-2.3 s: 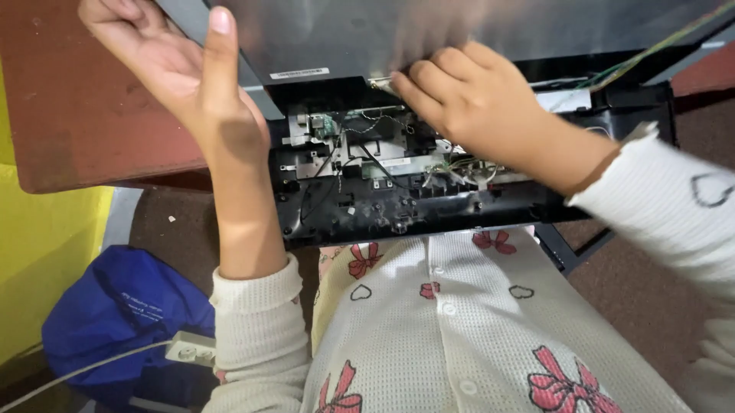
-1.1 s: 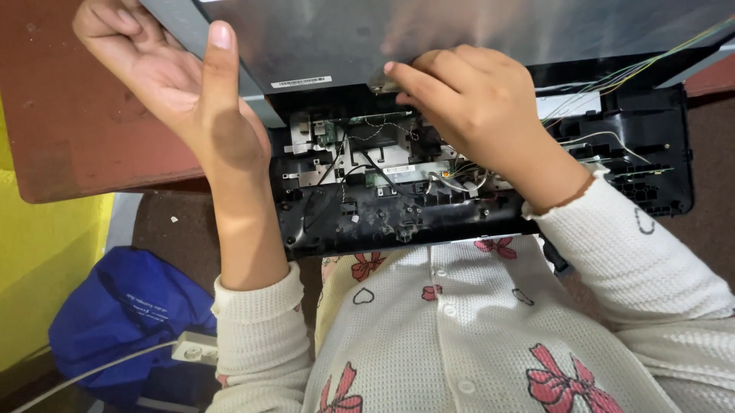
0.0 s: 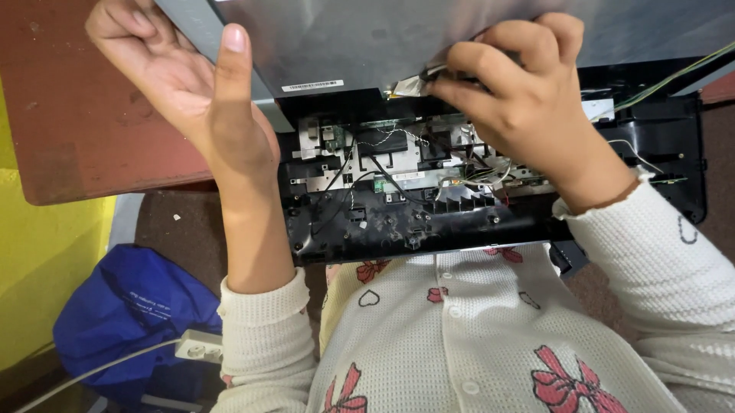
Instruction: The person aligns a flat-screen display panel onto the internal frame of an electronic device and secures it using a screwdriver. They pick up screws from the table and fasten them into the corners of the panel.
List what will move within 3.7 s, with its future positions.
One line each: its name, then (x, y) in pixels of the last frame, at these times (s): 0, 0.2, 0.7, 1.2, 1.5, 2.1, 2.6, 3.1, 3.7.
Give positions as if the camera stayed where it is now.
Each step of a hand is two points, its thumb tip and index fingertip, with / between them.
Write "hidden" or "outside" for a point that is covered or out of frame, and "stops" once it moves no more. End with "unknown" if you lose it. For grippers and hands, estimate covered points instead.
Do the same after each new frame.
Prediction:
flat-screen display panel: (448, 37) (446, 39) (443, 45) (454, 49) (462, 40) (475, 5) (456, 4) (464, 7) outside
left hand: (234, 30)/(153, 30) (236, 32)/(159, 31) (234, 35)/(157, 37) (232, 32)/(159, 32) (205, 10)/(132, 27) (198, 8)/(122, 22) (198, 15)/(127, 21) (207, 21)/(133, 29) (206, 31)/(129, 29)
right hand: (429, 73)/(428, 85) (427, 56)/(439, 78) (405, 83)/(411, 76) (398, 97)/(414, 74) (391, 71)/(400, 69) (390, 75)/(398, 73) (387, 79)/(407, 78) (391, 85)/(406, 81) (386, 96)/(386, 94)

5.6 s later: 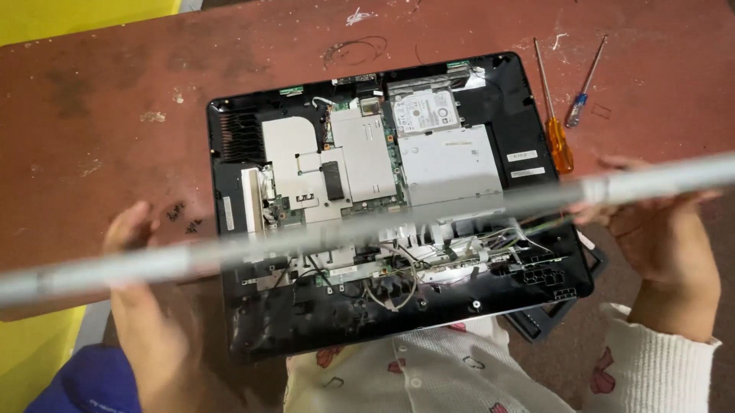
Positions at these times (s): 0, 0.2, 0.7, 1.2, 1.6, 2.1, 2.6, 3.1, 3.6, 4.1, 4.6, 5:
flat-screen display panel: (385, 224) (398, 276) (368, 168) (334, 47) (375, 124) (387, 137) (396, 141) (395, 146) (396, 151) (393, 156) (388, 159) (386, 160)
left hand: (137, 277)/(141, 216) (114, 323)/(112, 257) unknown
right hand: (673, 195)/(619, 172) (711, 186)/(664, 158) unknown

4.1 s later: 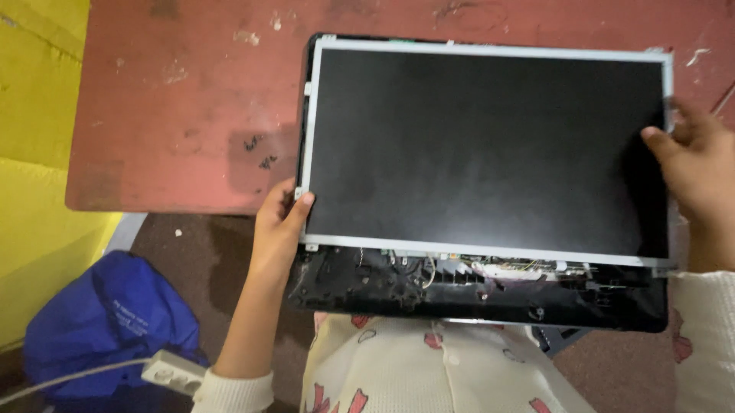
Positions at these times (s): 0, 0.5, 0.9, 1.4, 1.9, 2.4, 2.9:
flat-screen display panel: (485, 149) (480, 152) (480, 153) (474, 153) (462, 171) (463, 165) (470, 161)
left hand: (309, 193)/(307, 178) (304, 191)/(305, 177) (300, 193)/(301, 179) (297, 191)/(298, 173) (297, 172)/(291, 156) (294, 172)/(295, 164) (287, 180)/(281, 169)
right hand: (645, 130)/(661, 101) (657, 113)/(657, 113) (653, 117)/(645, 119) (646, 71)/(673, 67) (642, 79)/(645, 77) (648, 130)/(658, 125) (675, 163)/(672, 138)

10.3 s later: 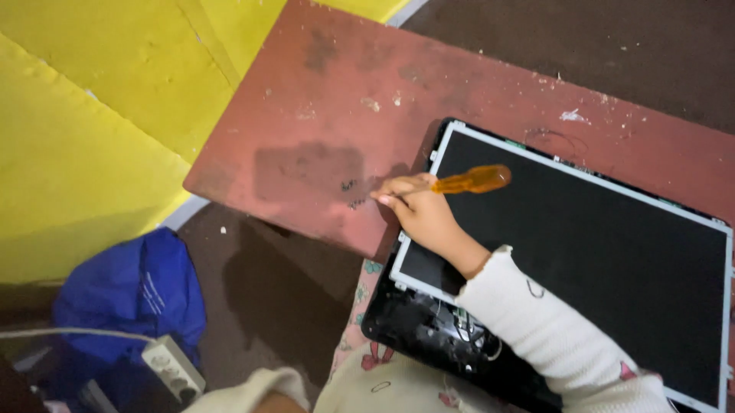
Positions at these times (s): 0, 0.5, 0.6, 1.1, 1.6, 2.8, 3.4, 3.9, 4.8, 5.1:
orange-handled screwdriver: (439, 186) (539, 199) (576, 227) (716, 339) (714, 352) (437, 229) (437, 206) (437, 213) (439, 211) (433, 219)
small black screw: hidden (412, 194) (422, 208) (485, 264) (475, 280) (389, 250) hidden hidden (394, 253) (393, 255)
right hand: (381, 195)/(372, 198) (446, 193)/(434, 196) (472, 212)/(458, 217) (565, 289)/(538, 281) (544, 300)/(520, 295) (404, 244)/(398, 236) (391, 243)/(396, 234) (398, 246)/(402, 245) (407, 242)/(398, 236) (398, 246)/(408, 248)

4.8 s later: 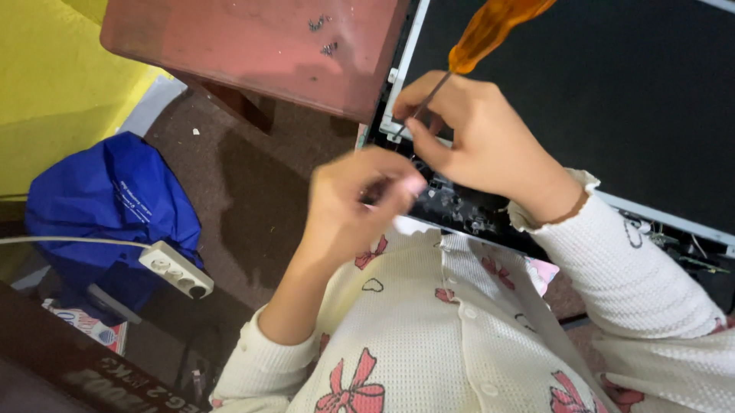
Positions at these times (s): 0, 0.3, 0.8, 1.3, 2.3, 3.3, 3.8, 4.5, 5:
orange-handled screwdriver: (455, 67) (446, 82) (461, 91) (426, 72) (408, 77) (439, 81) (445, 85) (435, 101) (460, 104)
left hand: (405, 175)/(407, 184) (356, 133)/(360, 133) (402, 141)/(402, 138) (400, 141)/(394, 135) (387, 140)/(403, 138) (396, 144)/(400, 137) (397, 144)/(401, 137) (399, 149)/(404, 147) (397, 144)/(412, 156)
right hand: (410, 119)/(398, 113) (398, 127)/(411, 129) (403, 129)/(397, 110) (392, 127)/(410, 125) (407, 110)/(396, 112) (411, 113)/(390, 104) (418, 102)/(406, 124) (401, 118)/(420, 133) (494, 101)/outside

